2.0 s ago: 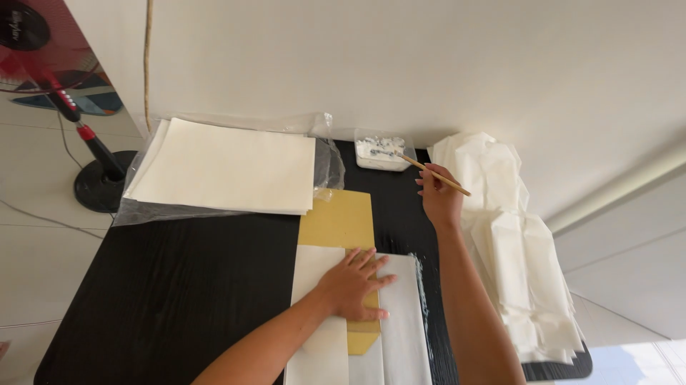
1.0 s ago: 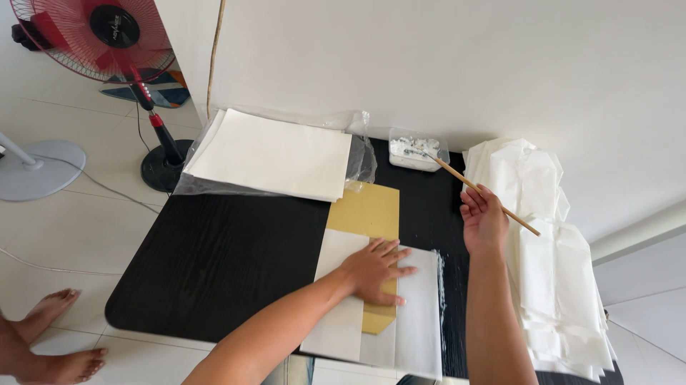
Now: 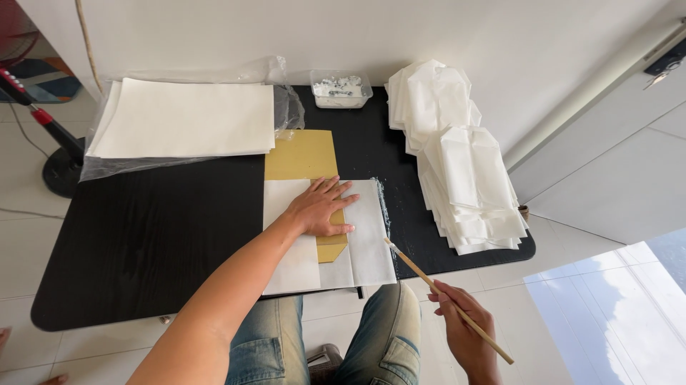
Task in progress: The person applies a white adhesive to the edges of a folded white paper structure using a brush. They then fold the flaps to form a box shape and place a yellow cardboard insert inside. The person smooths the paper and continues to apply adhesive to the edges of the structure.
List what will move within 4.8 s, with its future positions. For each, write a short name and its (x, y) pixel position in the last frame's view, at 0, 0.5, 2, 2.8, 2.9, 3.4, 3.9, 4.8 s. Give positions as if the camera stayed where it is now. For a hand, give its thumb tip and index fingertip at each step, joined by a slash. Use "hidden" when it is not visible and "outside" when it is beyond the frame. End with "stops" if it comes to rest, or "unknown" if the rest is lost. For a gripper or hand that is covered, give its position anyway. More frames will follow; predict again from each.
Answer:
wooden-handled glue brush: (448, 301) (450, 312) (476, 342) (464, 328) (472, 337) (446, 180) (367, 85) (354, 77)
right hand: (443, 295)/(433, 283) (441, 306)/(430, 296) (465, 330)/(451, 320) (461, 314)/(447, 316) (464, 318)/(452, 321) (432, 174)/(433, 168) (362, 82)/(360, 86) (349, 72)/(348, 78)

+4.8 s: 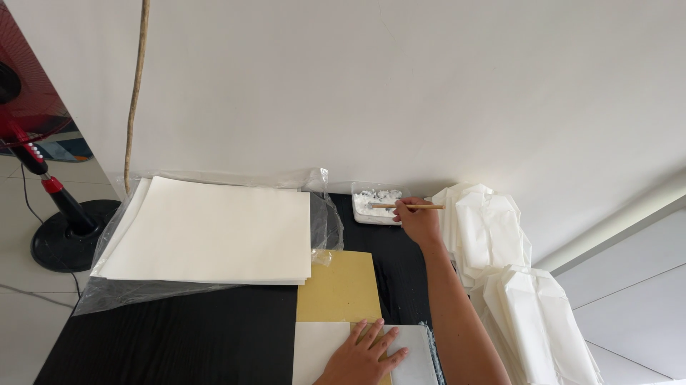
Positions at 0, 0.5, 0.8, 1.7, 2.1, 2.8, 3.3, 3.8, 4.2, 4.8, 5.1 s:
wooden-handled glue brush: (404, 206) (500, 288) outside outside outside outside outside outside outside outside outside
left hand: (397, 384)/(406, 349) outside/(411, 353) stops
right hand: (400, 202)/(397, 206) (506, 287)/(494, 281) outside outside outside outside outside outside outside outside outside

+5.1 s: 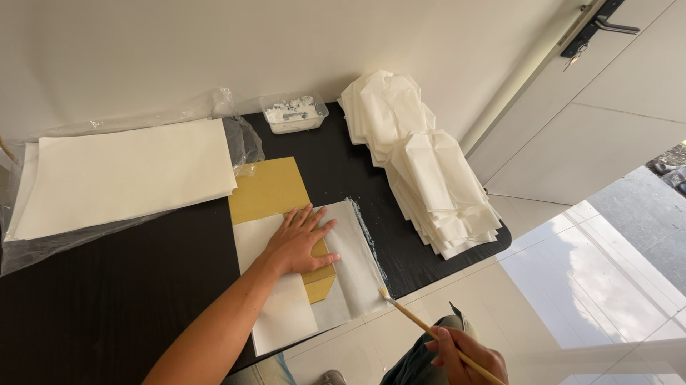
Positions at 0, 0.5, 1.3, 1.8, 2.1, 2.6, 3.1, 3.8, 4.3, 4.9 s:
wooden-handled glue brush: (445, 342) (460, 312) (450, 327) (476, 337) (410, 256) (398, 252) (443, 311) (503, 346) (394, 241) (427, 285)
right hand: (442, 330)/(432, 334) (458, 313)/(453, 301) (442, 328)/(432, 325) (474, 335)/(461, 330) (402, 251)/(395, 244) (389, 244)/(383, 244) (428, 298)/(417, 304) (480, 330)/(470, 337) (387, 241)/(381, 232) (415, 282)/(405, 278)

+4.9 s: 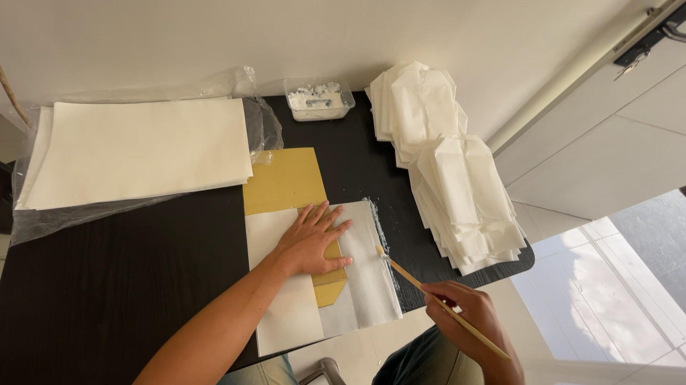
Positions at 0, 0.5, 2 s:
wooden-handled glue brush: (443, 304) (469, 371) (466, 351)
right hand: (430, 299)/(419, 292) (467, 373)/(453, 367) (451, 332)/(440, 338)

